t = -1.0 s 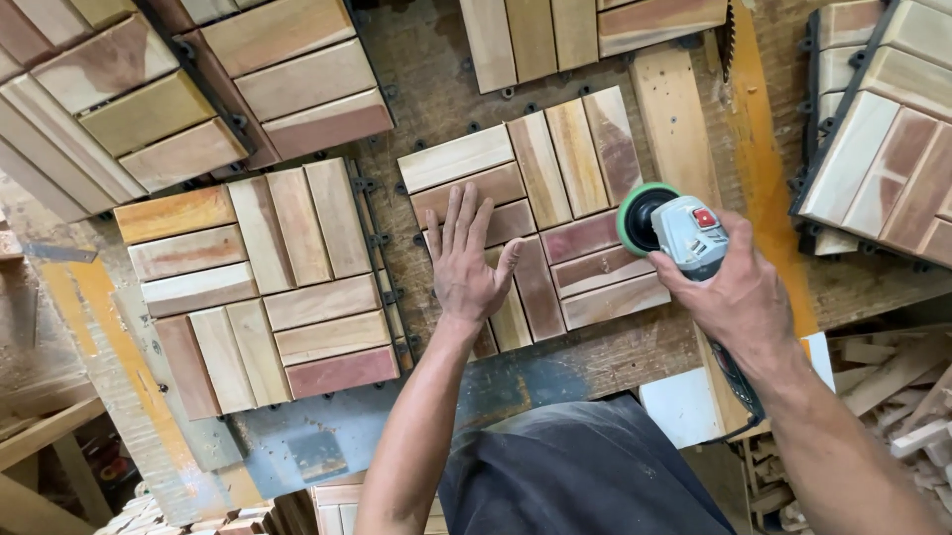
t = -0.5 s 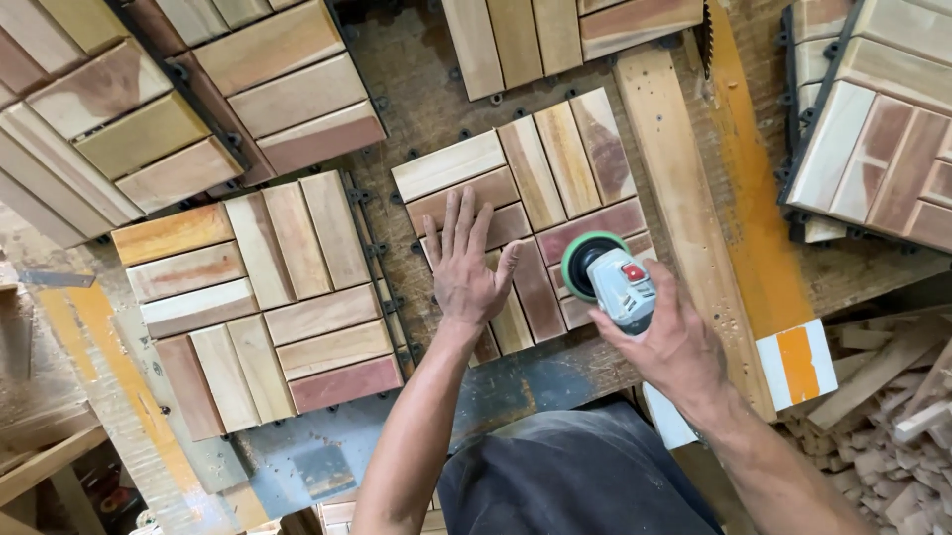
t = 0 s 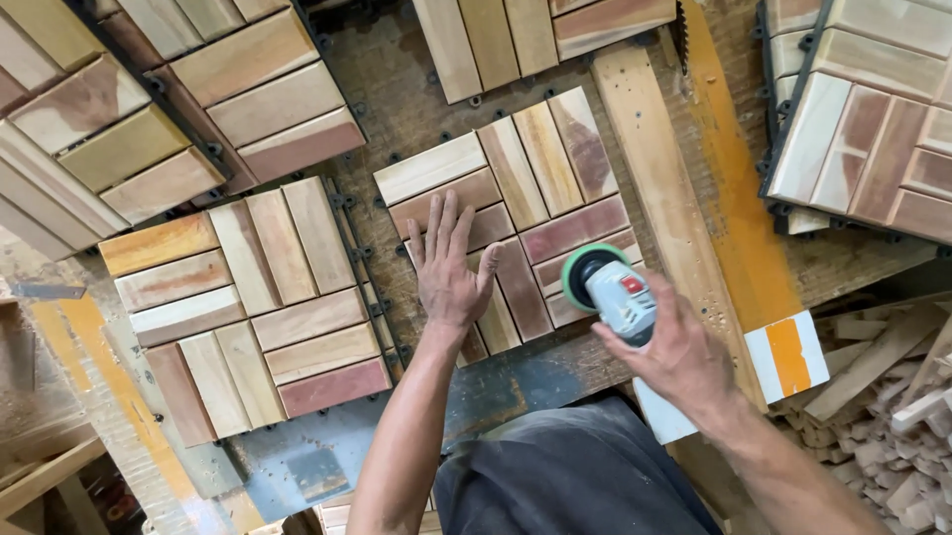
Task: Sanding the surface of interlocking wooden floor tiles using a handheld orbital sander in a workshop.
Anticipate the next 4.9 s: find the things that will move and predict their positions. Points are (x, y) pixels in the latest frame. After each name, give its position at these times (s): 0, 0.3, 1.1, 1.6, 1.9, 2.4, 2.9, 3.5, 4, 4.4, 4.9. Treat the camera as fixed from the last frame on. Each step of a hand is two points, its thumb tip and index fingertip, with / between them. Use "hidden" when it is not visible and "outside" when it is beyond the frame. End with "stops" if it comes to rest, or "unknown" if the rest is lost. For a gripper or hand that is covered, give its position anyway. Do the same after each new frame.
handheld sander with green pad: (616, 294) (668, 260) (561, 294) (660, 254) (669, 262) (670, 296) (587, 281) (621, 208) (627, 217) (626, 226) (580, 239)
left hand: (504, 246)/(474, 209) (498, 246)/(474, 206) (483, 251)/(468, 201) (578, 336)/(532, 262) (610, 342)/(569, 260) (561, 397)/(570, 319) (551, 324)/(487, 245) (625, 350)/(617, 292) (596, 359)/(582, 299) (595, 367)/(586, 309) (579, 350)/(551, 288)
right hand: (603, 334)/(643, 276) (639, 302)/(702, 249) (555, 336)/(588, 273) (635, 296)/(695, 238) (642, 303)/(705, 250) (644, 338)/(705, 283) (580, 326)/(621, 256) (600, 242)/(653, 191) (609, 249)/(658, 199) (609, 256)/(660, 205) (571, 279)/(612, 216)

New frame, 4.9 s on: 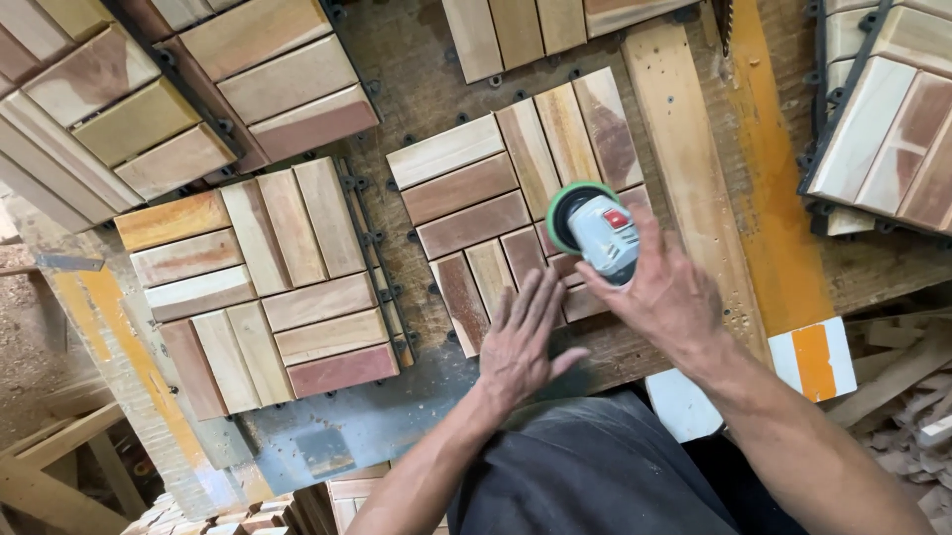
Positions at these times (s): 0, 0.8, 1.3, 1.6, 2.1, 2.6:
handheld sander with green pad: (598, 232) (597, 133) (595, 211) (570, 192) (532, 175) (628, 199)
left hand: (590, 347)/(564, 282) (517, 176)/(464, 117) (492, 176)/(463, 130) (501, 230)/(455, 183) (471, 239)/(416, 206) (476, 240)/(423, 204)
right hand: (586, 274)/(633, 209) (581, 170)/(628, 108) (582, 259)/(623, 179) (562, 225)/(602, 162) (526, 215)/(561, 148) (623, 232)/(660, 174)

